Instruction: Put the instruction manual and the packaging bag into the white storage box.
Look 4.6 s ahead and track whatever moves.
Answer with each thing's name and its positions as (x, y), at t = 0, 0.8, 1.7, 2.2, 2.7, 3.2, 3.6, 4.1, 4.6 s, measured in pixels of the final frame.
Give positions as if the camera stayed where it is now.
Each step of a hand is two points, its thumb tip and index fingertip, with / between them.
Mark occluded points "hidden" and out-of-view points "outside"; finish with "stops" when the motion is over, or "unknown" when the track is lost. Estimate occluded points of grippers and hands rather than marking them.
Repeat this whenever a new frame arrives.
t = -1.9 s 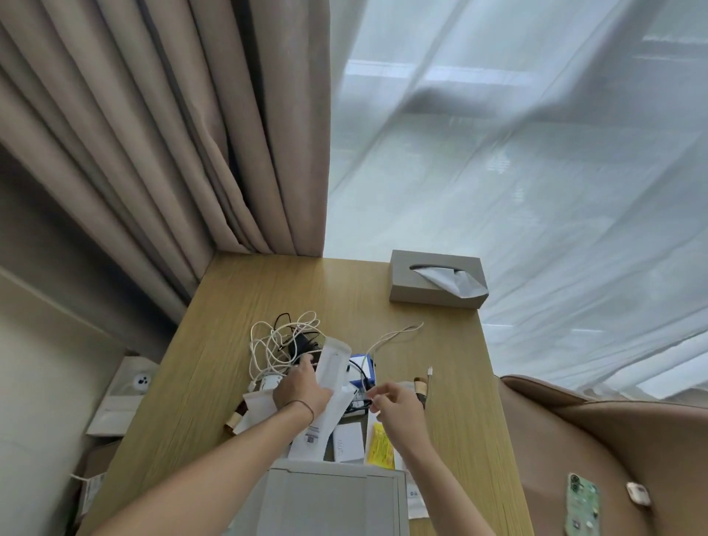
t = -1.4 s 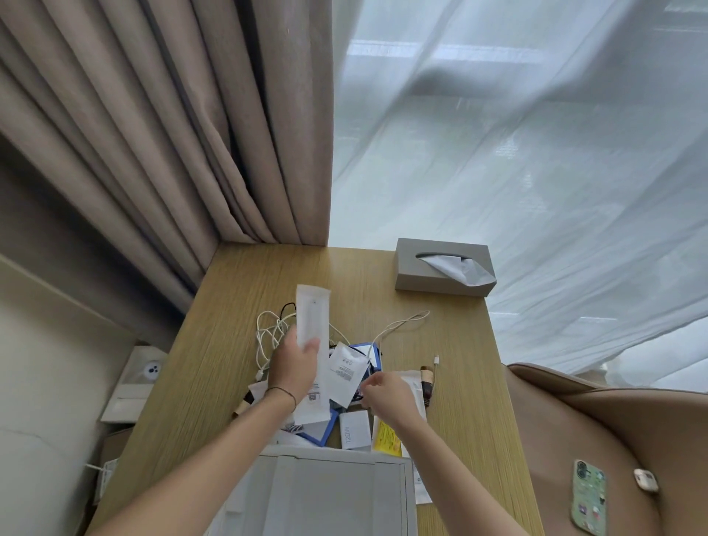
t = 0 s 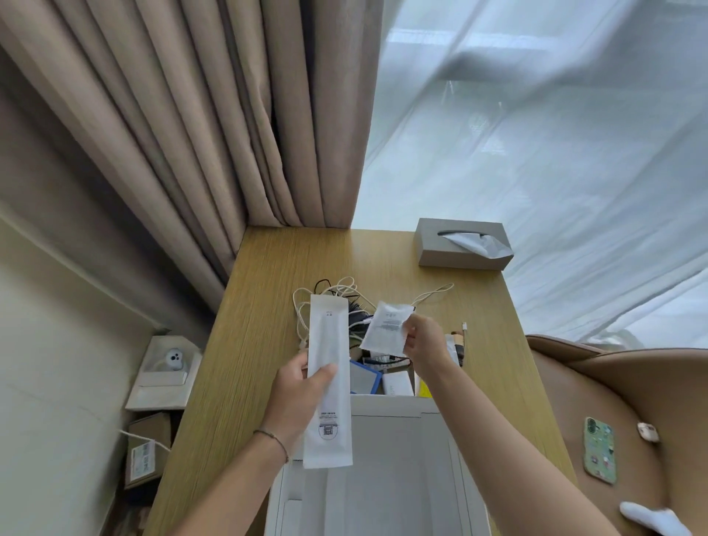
long white packet with QR code: (329, 381) (391, 509) (413, 490) (409, 468) stops
small white sachet with printed text: (387, 329) (455, 415) (471, 436) (429, 464) (403, 511) (408, 510) (408, 521) stops
left hand: (333, 366)/(338, 360) (391, 487)/(395, 480) (401, 483)/(399, 482) (371, 460)/(379, 470) (352, 452)/(361, 457) (354, 452)/(365, 457) (390, 417)/(399, 420) (403, 384)/(413, 387) (398, 362)/(407, 367)
right hand: (401, 331)/(396, 324) (453, 408)/(442, 389) (481, 435)/(474, 425) (439, 457)/(435, 433) (414, 484)/(405, 483) (415, 481)/(406, 478) (430, 396)/(424, 403) (462, 391)/(473, 395) (461, 379)/(464, 376)

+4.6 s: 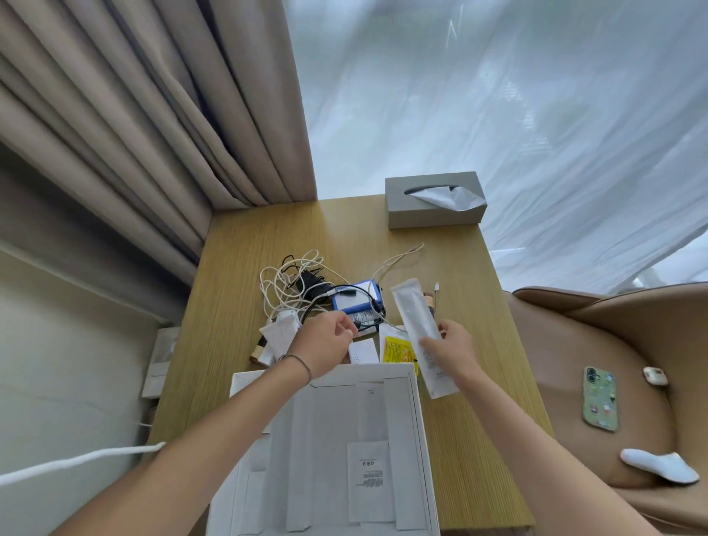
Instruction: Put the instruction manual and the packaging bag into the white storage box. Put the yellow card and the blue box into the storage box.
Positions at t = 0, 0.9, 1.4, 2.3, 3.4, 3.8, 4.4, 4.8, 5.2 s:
long white packet with printed text: (424, 337) (342, 349) (316, 403) (321, 459) (335, 428) stops
translucent pouch with patterned edge: (281, 334) (289, 350) (264, 326) (246, 415) (334, 476) (334, 489) stops
left hand: (345, 330)/(355, 334) (276, 340)/(278, 341) (262, 335)/(256, 311) (240, 426)/(237, 402) (334, 466)/(339, 436) (325, 470)/(331, 461) (348, 403)/(360, 399) (346, 340)/(359, 338) (351, 331)/(362, 332)
right hand: (423, 340)/(427, 337) (365, 329)/(364, 344) (335, 402)/(333, 387) (331, 439)/(334, 447) (360, 408)/(360, 422) (362, 406)/(359, 420) (390, 352)/(387, 363) (406, 351)/(402, 334) (397, 363)/(402, 337)

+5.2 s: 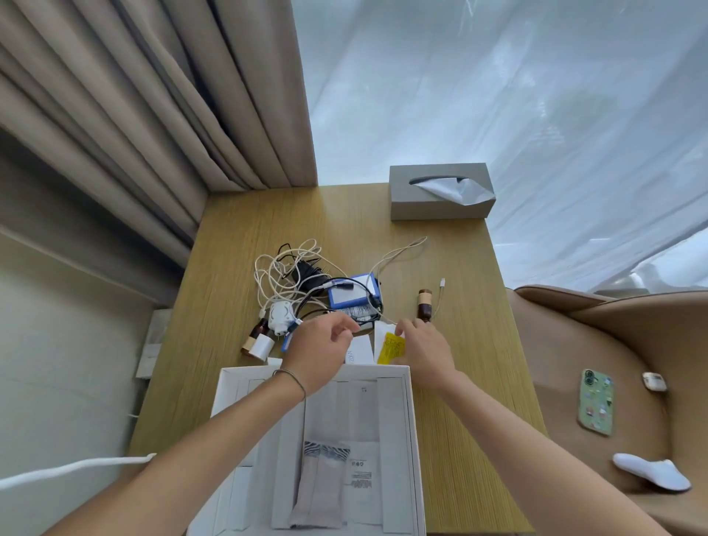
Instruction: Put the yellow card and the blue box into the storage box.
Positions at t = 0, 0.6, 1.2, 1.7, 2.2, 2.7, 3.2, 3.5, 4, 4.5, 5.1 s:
yellow tea sachet: (392, 348) (437, 344) (457, 362) (472, 383) (436, 384) (349, 404) (350, 409) (351, 411) (358, 403) stops
small white sachet with logo: (383, 334) (383, 334) (404, 347) (410, 349) (399, 330) (292, 368) (272, 422) (296, 455) (352, 481) (359, 488) (358, 488)
left hand: (345, 330)/(357, 331) (370, 333)/(368, 338) (402, 335)/(374, 342) (412, 341)/(385, 329) (395, 314)/(379, 317) (291, 354)/(286, 353) (274, 406)/(273, 374) (304, 439)/(304, 412) (360, 466)/(355, 437) (364, 462)/(363, 435) (284, 342)/(293, 335)
right hand: (392, 362)/(398, 335) (425, 336)/(430, 339) (442, 352)/(448, 351) (455, 369)/(462, 370) (447, 377)/(442, 379) (363, 397)/(370, 410) (361, 405)/(357, 403) (356, 398)/(355, 406) (369, 401)/(374, 411) (371, 403)/(371, 416) (334, 327)/(330, 336)

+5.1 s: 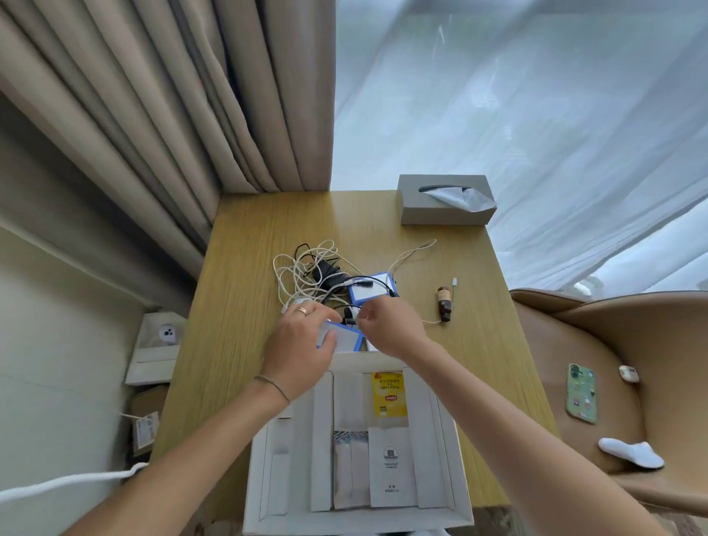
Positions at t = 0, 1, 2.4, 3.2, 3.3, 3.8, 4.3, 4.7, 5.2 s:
blue battery pack with black leads: (343, 338) (332, 334) (328, 386) (350, 401) stops
small white plug charger: hidden (285, 338) (275, 303) (294, 362) (301, 378) (331, 440) (355, 491) stops
left hand: (329, 329)/(337, 323) (276, 320)/(284, 318) (273, 293)/(270, 310) (291, 341)/(292, 351) (299, 358)/(296, 364) (337, 421)/(331, 421) (366, 474)/(357, 468) (362, 476)/(358, 462) (360, 428)/(371, 394)
right hand: (370, 317)/(364, 326) (332, 336)/(338, 323) (320, 393)/(316, 355) (347, 400)/(353, 389) (346, 395)/(355, 381) (360, 401)/(358, 395) (436, 383)/(455, 394) (426, 398)/(439, 423) (405, 415)/(404, 401)

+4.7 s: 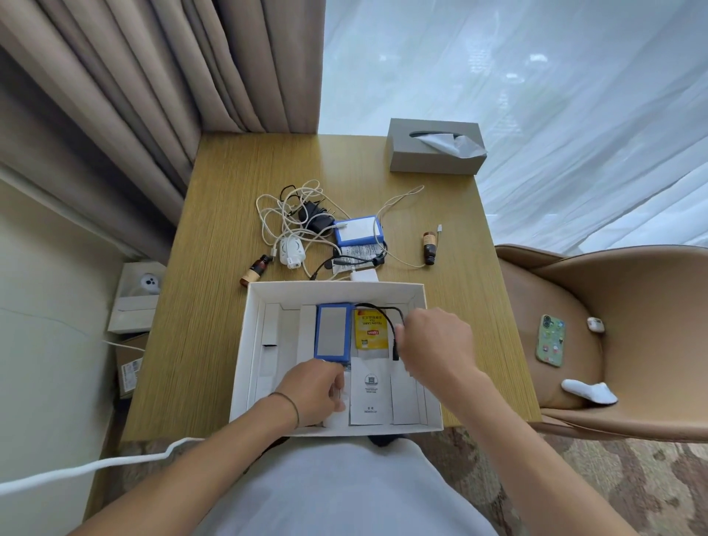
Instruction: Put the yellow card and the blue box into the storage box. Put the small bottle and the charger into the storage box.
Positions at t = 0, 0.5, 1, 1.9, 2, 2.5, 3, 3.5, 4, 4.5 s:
large white power adapter: (364, 276) (364, 276) (364, 276) (364, 276) (364, 276) (364, 276) (364, 276) (370, 287) (373, 238) (359, 296)
small brown bottle with tan label: (429, 248) (429, 248) (429, 248) (429, 248) (429, 248) (430, 247) (422, 247) (425, 266) (410, 294) (411, 302)
left hand: (344, 398)/(341, 387) (344, 357)/(355, 327) (334, 355)/(352, 327) (346, 284)/(361, 278) (355, 268)/(370, 263) (373, 266)/(381, 263) (363, 277)/(380, 269) (369, 280)/(378, 279) (382, 255)/(369, 230) (371, 285)/(370, 287)
right hand: (408, 325)/(419, 345) (387, 346)/(386, 334) (388, 339)/(385, 340) (402, 261)/(395, 261) (419, 250)/(412, 249) (438, 243)/(445, 224) (422, 238)/(422, 246) (422, 265)/(418, 267) (400, 283)/(395, 280) (405, 290)/(399, 289)

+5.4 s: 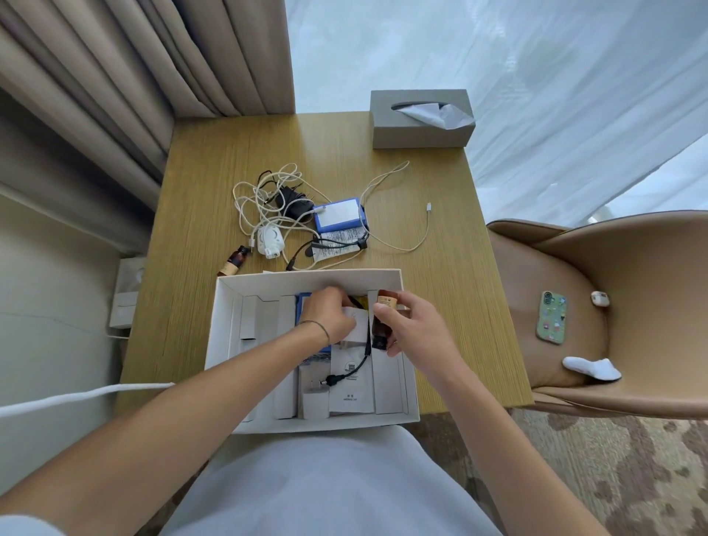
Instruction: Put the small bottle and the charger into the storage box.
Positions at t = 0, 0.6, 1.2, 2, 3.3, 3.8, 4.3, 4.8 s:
small brown bottle with tan label: (383, 319) (337, 339) (265, 387) (267, 393) stops
small brown bottle with tan label: (233, 262) (233, 262) (233, 262) (239, 261) (240, 258) (260, 288) (282, 315) (283, 323)
long white packet with logo: hidden hidden hidden hidden (279, 279) (301, 252) (279, 218) (340, 333)
left hand: (350, 321)/(349, 313) (319, 311)/(332, 306) (207, 313)/(219, 292) (192, 260)/(209, 259) (211, 251)/(207, 226) (237, 271)/(232, 252) (272, 322)/(270, 307) (277, 327)/(278, 315)
right hand: (377, 304)/(374, 303) (333, 325)/(340, 316) (260, 373)/(267, 363) (247, 306)/(235, 311) (291, 275)/(293, 272) (295, 238)/(294, 241) (289, 205)/(297, 207) (337, 285)/(344, 291)

